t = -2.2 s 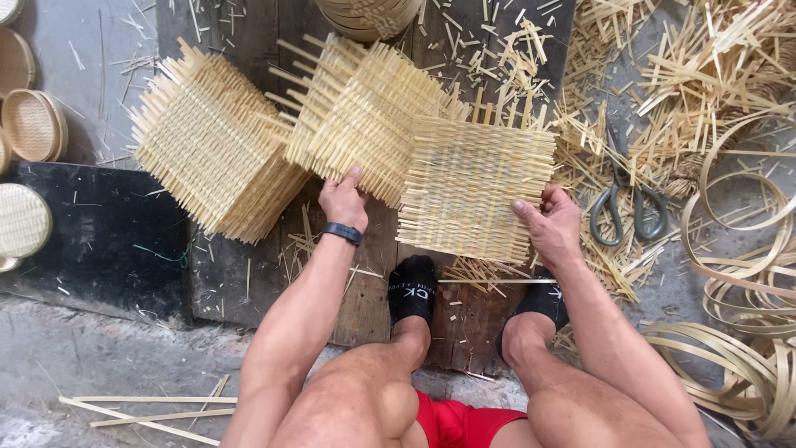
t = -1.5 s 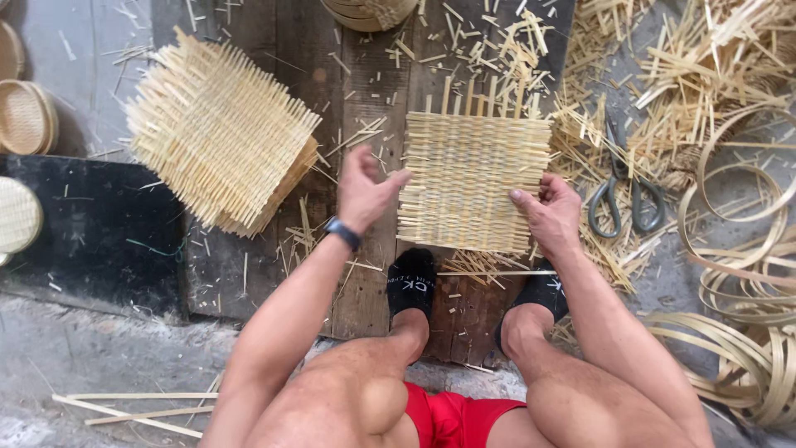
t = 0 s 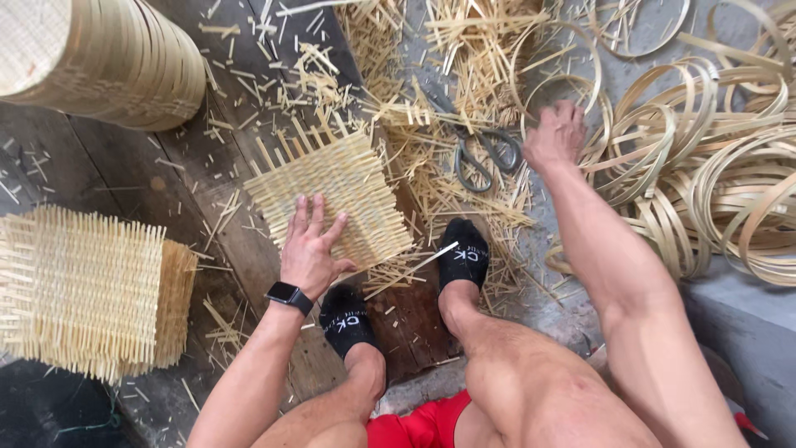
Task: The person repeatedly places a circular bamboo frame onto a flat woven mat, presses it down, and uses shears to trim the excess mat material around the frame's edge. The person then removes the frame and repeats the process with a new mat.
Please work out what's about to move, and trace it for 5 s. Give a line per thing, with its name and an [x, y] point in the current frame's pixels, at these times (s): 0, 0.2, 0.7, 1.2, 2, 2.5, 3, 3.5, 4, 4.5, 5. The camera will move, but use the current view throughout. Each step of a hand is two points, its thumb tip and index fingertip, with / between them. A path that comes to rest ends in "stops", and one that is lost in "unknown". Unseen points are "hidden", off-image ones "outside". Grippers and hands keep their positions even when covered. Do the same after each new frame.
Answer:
woven bamboo mat: [331, 205] [329, 197] [329, 197] [329, 197] [329, 197] [329, 197] [329, 197] [329, 197] [343, 188] [339, 202] [328, 155]
bamboo hoop: [556, 72] [561, 73] [382, 183] [369, 182] [333, 185] [334, 186] [341, 188] [340, 191] [352, 190] [352, 204] [338, 153]
left hand: [353, 269]/[346, 215] [351, 252]/[335, 196] [261, 188]/[304, 169] [209, 172]/[213, 220] [278, 203]/[272, 198] [283, 207]/[272, 202] [289, 208]/[282, 204] [287, 210]/[282, 206] [311, 155]/[309, 146] [308, 153]/[313, 159] [334, 176]/[308, 161]
right hand: [534, 130]/[538, 118] [548, 112]/[546, 110] [452, 154]/[474, 185] [407, 103]/[470, 150] [370, 166]/[373, 156] [368, 168]/[369, 159] [373, 168]/[376, 158] [361, 180]/[360, 155] [328, 243]/[303, 213] [326, 150]/[326, 153] [489, 103]/[497, 98]

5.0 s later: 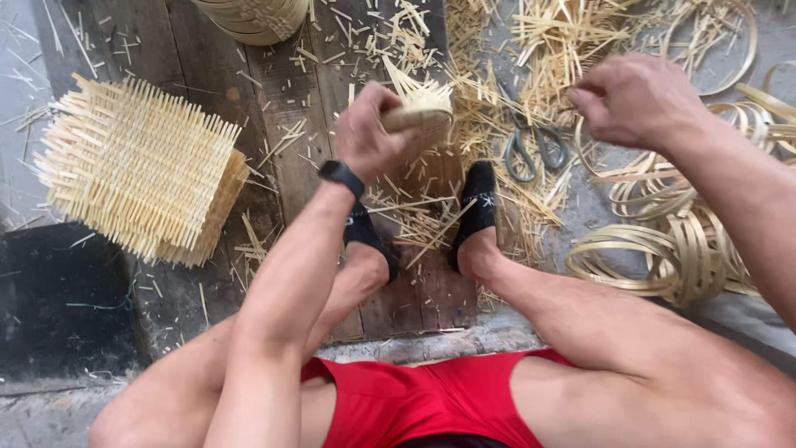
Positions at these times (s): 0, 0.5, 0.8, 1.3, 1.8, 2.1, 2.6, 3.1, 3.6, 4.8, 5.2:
woven bamboo mat: [414, 115] [405, 163] [411, 160] [413, 165] [412, 162] [415, 163] [419, 169] [419, 170] [414, 166] stops
bamboo hoop: [414, 119] [406, 162] [411, 158] [413, 163] [412, 161] [415, 161] [419, 168] [420, 168] [415, 164] stops
large metal shears: [526, 129] [520, 130] [522, 147] [506, 159] [491, 162] [490, 159] [485, 147] [478, 147] [478, 147] [477, 145] [472, 143]
round dark wooden mold: hidden [406, 159] [411, 157] [413, 162] [412, 159] [416, 161] [421, 168] [421, 167] [416, 164] stops
left hand: [412, 135]/[394, 115] [423, 174]/[394, 151] [437, 169]/[410, 124] [441, 179]/[402, 134] [443, 176]/[405, 133] [442, 180]/[412, 133] [434, 197]/[433, 141] [445, 184]/[413, 129] [436, 194]/[436, 138] [431, 200]/[440, 144] [415, 209]/[445, 159]
right hand: [576, 102]/[581, 101] [516, 166]/[542, 136] [515, 177]/[518, 168] [490, 171]/[492, 190] [486, 183]/[511, 167] [508, 165]/[521, 163] [496, 157]/[514, 146] [496, 158]/[511, 147] [505, 149]/[512, 148] [502, 141]/[511, 145] [504, 150]/[508, 146]

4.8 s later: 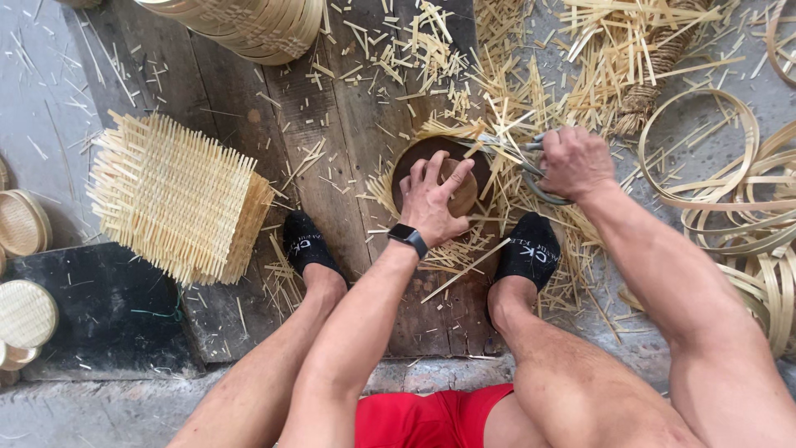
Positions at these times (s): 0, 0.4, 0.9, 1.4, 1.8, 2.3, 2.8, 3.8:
woven bamboo mat: [440, 182] [441, 179] [441, 178] [441, 179] [445, 182] [448, 188] [448, 194] [449, 196]
bamboo hoop: [440, 182] [441, 179] [441, 178] [441, 179] [445, 182] [448, 188] [448, 194] [449, 196]
large metal shears: [519, 152] [513, 150] [520, 153] [527, 154] [531, 155] [535, 144] [581, 129] [565, 118]
round dark wooden mold: [443, 182] [443, 182] [442, 179] [442, 180] [446, 183] [450, 190] [450, 192] [449, 200]
left hand: [461, 221]/[471, 162] [443, 231]/[477, 176] [461, 217]/[470, 166] [476, 205]/[450, 151] [462, 221]/[471, 165] [443, 233]/[480, 189] [461, 223]/[467, 157] [440, 144]/[432, 144]
right hand: [550, 147]/[561, 151] [551, 157]/[556, 152] [552, 155]/[566, 156] [546, 157]/[567, 150] [551, 155]/[571, 149] [546, 167]/[571, 149] [568, 155]/[592, 160] [546, 160]/[569, 145]

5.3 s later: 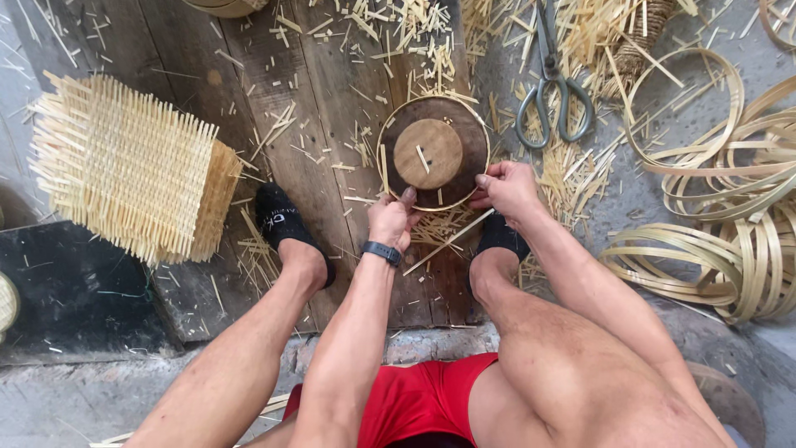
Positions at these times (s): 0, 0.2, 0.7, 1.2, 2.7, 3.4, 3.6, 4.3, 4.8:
woven bamboo mat: [433, 153] [424, 149] [402, 140] [397, 105] outside hidden hidden hidden hidden
woven bamboo mat: [124, 165] [124, 165] [124, 165] [124, 165] [124, 165] [175, 92] [382, 130] [410, 151] [411, 156]
bamboo hoop: [433, 153] [424, 149] [402, 140] [397, 105] outside hidden hidden hidden hidden
round dark wooden mold: [432, 153] [427, 149] [496, 160] [491, 207] [452, 153] [421, 140] hidden hidden hidden
left hand: [412, 191]/[412, 189] [394, 177]/[393, 168] [348, 125]/[364, 132] [432, 159]/[435, 139] [204, 27]/outside [198, 142]/[203, 143] [401, 194]/[409, 173] [368, 164]/[358, 153] [309, 158]/[285, 145]
right hand: [478, 175]/[479, 176] [475, 166]/[499, 144] [528, 170]/[508, 129] [530, 212]/[499, 190] [485, 144]/[463, 145] [474, 142]/[470, 147] [513, 115]/[487, 119] [462, 153]/[471, 140] [626, 136]/[629, 134]

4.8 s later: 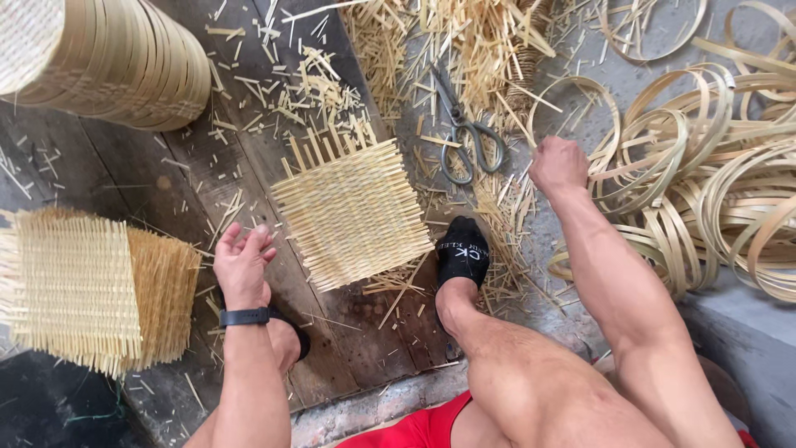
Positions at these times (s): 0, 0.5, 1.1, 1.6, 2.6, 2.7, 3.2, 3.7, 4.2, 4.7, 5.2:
woven bamboo mat: [352, 213] [352, 213] [352, 213] [352, 213] [352, 213] [352, 213] [352, 213] [351, 196] [348, 201] [356, 205] [360, 207]
bamboo hoop: [573, 124] [453, 170] [316, 259] [322, 207] [347, 209] [348, 208] [350, 206] [342, 212] [335, 206] [347, 202] [354, 206]
left hand: [262, 230]/[239, 224] [333, 185]/[330, 137] [245, 159]/[252, 198] [267, 185]/[268, 179] [316, 212]/[305, 204] [317, 212]/[307, 204] [320, 212]/[311, 206] [342, 157]/[338, 144] [342, 159]/[347, 153] [347, 149]/[349, 161] [344, 152]/[345, 166]
right hand: [539, 153]/[541, 150] [535, 75]/[507, 107] [381, 112]/[426, 145] [397, 147]/[398, 135] [400, 173]/[404, 164] [400, 173]/[406, 164] [405, 175]/[409, 164] [364, 265]/[333, 201] [351, 215]/[337, 181] [353, 151]/[355, 150] [370, 143]/[381, 162]

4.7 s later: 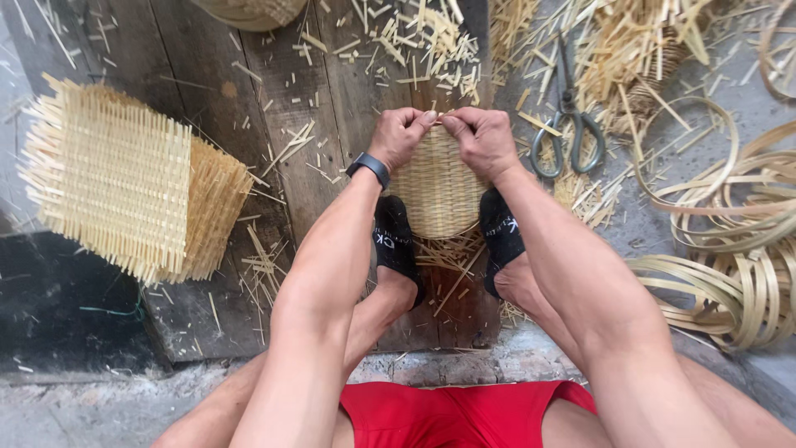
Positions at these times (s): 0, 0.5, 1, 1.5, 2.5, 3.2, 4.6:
woven bamboo mat: [439, 180] [437, 180] [461, 164] [436, 178] [437, 168] [447, 175] [451, 179]
bamboo hoop: [439, 178] [435, 179] [454, 152] [429, 173] [434, 165] [440, 172] [443, 177]
large metal shears: [567, 115] [567, 115] [567, 115] [559, 119] [541, 182] [520, 155] [523, 157]
left hand: [433, 112]/[429, 124] [430, 113]/[423, 128] [446, 184]/[449, 174] [472, 175]/[411, 135] [465, 192]/[434, 133] [444, 213]/[463, 154] [453, 209]/[459, 155]
right hand: [447, 118]/[448, 116] [459, 111]/[459, 133] [636, 168]/[649, 165] [541, 156]/[561, 142] [522, 201]/[555, 191] [541, 156]/[556, 159] [535, 165]/[560, 157]

